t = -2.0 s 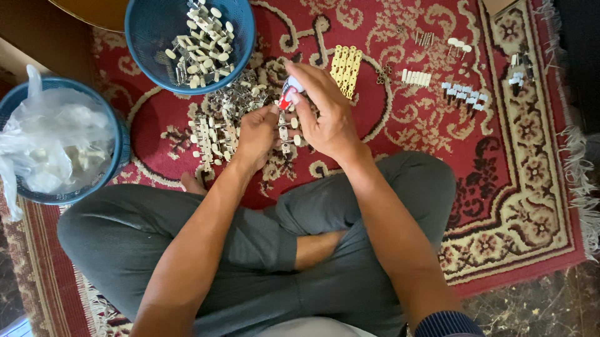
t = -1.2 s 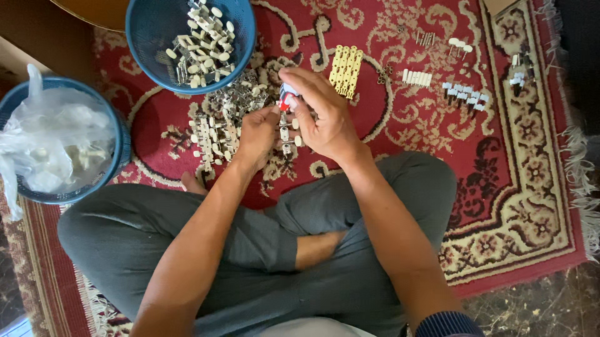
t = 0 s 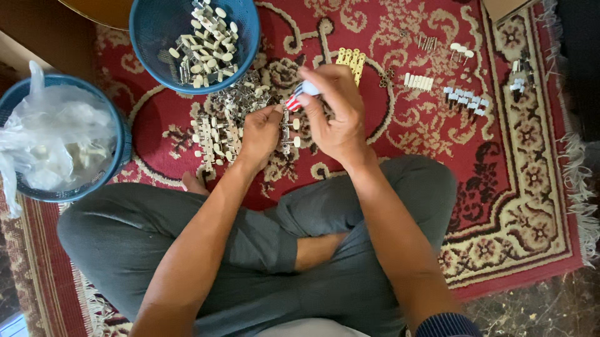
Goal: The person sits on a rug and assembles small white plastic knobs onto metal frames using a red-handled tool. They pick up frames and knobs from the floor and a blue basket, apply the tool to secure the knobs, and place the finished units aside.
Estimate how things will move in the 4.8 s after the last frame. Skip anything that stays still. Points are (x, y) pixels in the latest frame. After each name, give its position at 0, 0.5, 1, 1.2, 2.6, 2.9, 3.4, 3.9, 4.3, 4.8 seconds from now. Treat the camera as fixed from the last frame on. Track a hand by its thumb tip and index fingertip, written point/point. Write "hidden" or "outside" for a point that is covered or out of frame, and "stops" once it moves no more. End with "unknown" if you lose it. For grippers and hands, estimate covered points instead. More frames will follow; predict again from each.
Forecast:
flag-patterned red-handled screwdriver: (299, 96) (306, 156) stops
metal guitar tuner frame with white knobs: (286, 131) (278, 117) (284, 122) (286, 123) (296, 121) (295, 121) (295, 123) (294, 122) (288, 120) (286, 121)
tuning peg with white knob: hidden (283, 95) (293, 100) (296, 104) (307, 102) (307, 102) (304, 104) (304, 104) (299, 100) hidden
left hand: (277, 110)/(290, 112) (268, 102)/(280, 102) (282, 104)/(291, 105) (281, 105)/(289, 107) (295, 99)/(305, 99) (292, 99)/(303, 100) (293, 105)/(305, 107) (291, 103)/(303, 104) (281, 106)/(293, 108) (282, 103)/(294, 108)
right hand: (303, 93)/(300, 70) (305, 139)/(305, 129) (297, 110)/(291, 109) (296, 112)/(294, 105) (419, 43)/(416, 38) (425, 34)/(423, 32) (419, 39)/(417, 29) (421, 31)/(416, 34) (349, 77)/(341, 74) (295, 108)/(289, 88)

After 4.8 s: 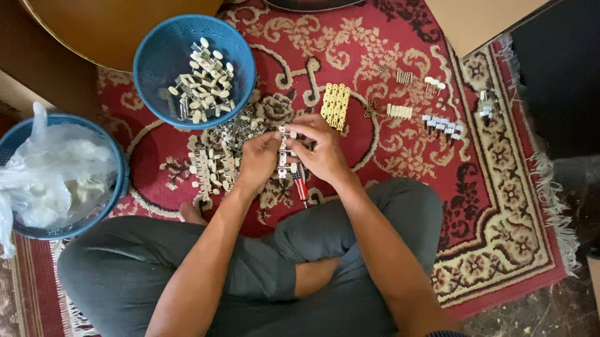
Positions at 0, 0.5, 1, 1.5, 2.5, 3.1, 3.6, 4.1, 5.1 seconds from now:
left hand: (278, 136)/(290, 140) (274, 134)/(285, 140) (270, 133)/(278, 143) (271, 130)/(284, 137) (278, 127)/(293, 134) stops
right hand: (291, 140)/(285, 122) (283, 138)/(284, 139) (282, 137)/(286, 140) (345, 81)/(346, 85) (385, 77)/(390, 74) (382, 78)/(383, 70) (384, 77)/(386, 71) (383, 78)/(387, 70) (385, 76)/(381, 70)

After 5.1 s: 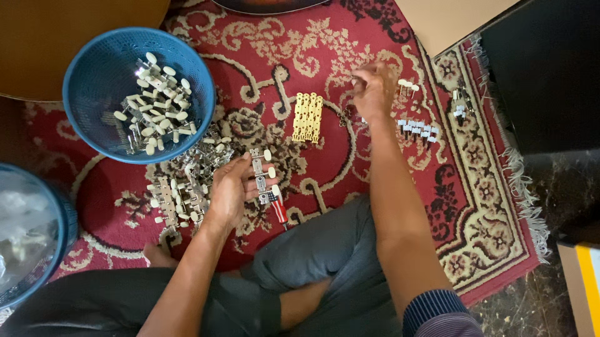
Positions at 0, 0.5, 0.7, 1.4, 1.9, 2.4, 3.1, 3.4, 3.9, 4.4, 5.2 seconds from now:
tuning peg with white knob: (267, 154) (267, 153) (266, 154) (264, 156) (268, 162) (411, 96) (422, 95) stops
left hand: (246, 152)/(262, 157) (249, 153)/(260, 155) (249, 155)/(259, 157) (260, 170)/(265, 161) (261, 171)/(266, 162) (259, 169)/(262, 159) (259, 168)/(261, 159) (260, 168)/(262, 159) (257, 168)/(260, 156) (237, 161)/(248, 158) (245, 168)/(258, 156)
right hand: (356, 82)/(352, 75) (352, 95)/(344, 93) (289, 158)/(285, 148) (269, 161)/(257, 154) (271, 159)/(265, 161) (407, 97)/(409, 87) (428, 95)/(421, 89) (432, 94)/(424, 89) (297, 161)/(292, 147) (262, 173)/(258, 162) (263, 169)/(256, 164)

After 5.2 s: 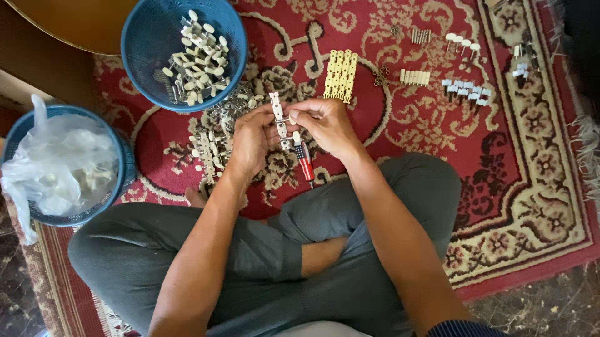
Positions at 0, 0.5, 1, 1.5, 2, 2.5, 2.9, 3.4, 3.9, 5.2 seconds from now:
flag-patterned red-handled screwdriver: (305, 163) (305, 163) (305, 163) (313, 136) (308, 117) (305, 116) (301, 120) (300, 124) (298, 123) (290, 108)
metal guitar tuner frame with white knobs: (280, 121) (286, 114) (273, 111) (270, 112) (274, 112) (274, 112) (274, 116) (269, 117) (268, 120) (273, 119)
left hand: (274, 117)/(287, 106) (282, 128)/(293, 99) (282, 120)/(285, 111) (276, 122)/(278, 110) (278, 125)/(281, 113) (278, 125)/(281, 113) (276, 127)/(282, 126) (275, 130)/(282, 132) (274, 134)/(282, 134) (286, 125)/(276, 139)
right hand: (290, 115)/(283, 111) (297, 108)/(291, 103) (313, 107)/(306, 102) (301, 149)/(312, 129) (300, 111)/(318, 105) (292, 114)/(311, 107) (278, 118)/(312, 122) (279, 117)/(316, 135) (283, 123)/(301, 121) (272, 105)/(286, 88)

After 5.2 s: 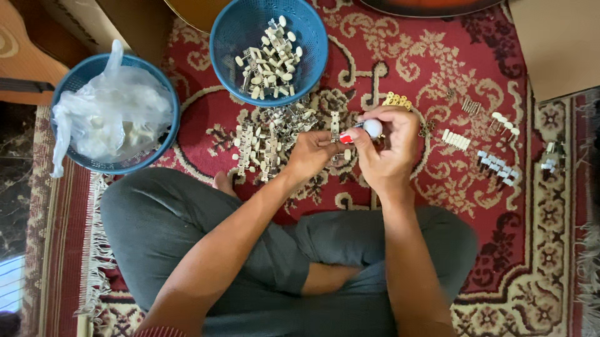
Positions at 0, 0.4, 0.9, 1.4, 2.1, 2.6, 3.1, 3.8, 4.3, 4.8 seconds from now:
flag-patterned red-handled screwdriver: (359, 132) (353, 131) (349, 129) (348, 129) (346, 133) (351, 131) (356, 129) (352, 134) stops
left hand: (345, 145)/(333, 155) (337, 145)/(341, 146) (338, 143)/(339, 147) (338, 146)/(335, 152) (337, 146)/(337, 149) (341, 147)/(346, 145) (344, 150)/(340, 160) (340, 150)/(332, 162) (340, 150)/(344, 154) (338, 148)/(342, 148)
right hand: (355, 126)/(373, 115) (362, 127)/(353, 110) (355, 124)/(354, 106) (355, 126)/(351, 105) (340, 132)/(346, 115) (345, 130)/(350, 116) (359, 126)/(364, 103) (357, 129)/(358, 116) (360, 132)/(360, 110) (348, 134)/(351, 121)

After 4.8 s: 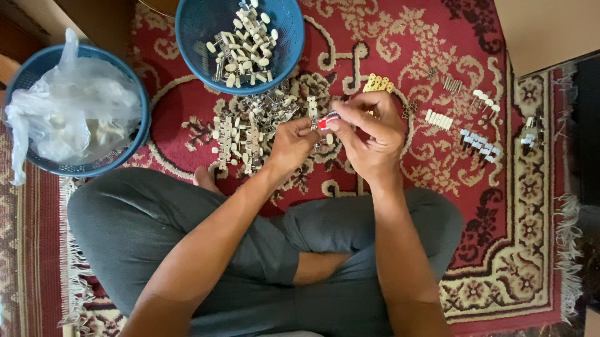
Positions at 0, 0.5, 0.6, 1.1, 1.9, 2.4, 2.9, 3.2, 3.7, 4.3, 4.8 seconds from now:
flag-patterned red-handled screwdriver: (332, 119) (337, 113) (336, 114) (335, 112) (338, 113) (336, 116) (339, 114) (342, 113) (332, 160) (338, 199) (337, 197)
metal guitar tuner frame with white knobs: (314, 122) (315, 121) (315, 121) (316, 121) (316, 121) (315, 119) (317, 119) (319, 122) (307, 149) (317, 148) (325, 153)
left hand: (322, 135)/(326, 135) (319, 133)/(322, 134) (318, 133)/(322, 133) (319, 134)/(324, 134) (319, 132)/(324, 133) (322, 132)/(324, 133) (325, 127)/(320, 138) (325, 129)/(318, 138) (313, 155)/(313, 158) (320, 163)/(322, 160) (322, 166)/(321, 172)
right hand: (330, 120)/(333, 105) (342, 113)/(337, 92) (347, 114)/(337, 93) (345, 113)/(337, 90) (349, 111)/(338, 89) (332, 119)/(337, 95) (335, 115)/(340, 96) (347, 111)/(346, 86) (325, 163)/(335, 143) (343, 204)/(366, 193) (337, 201)/(351, 195)

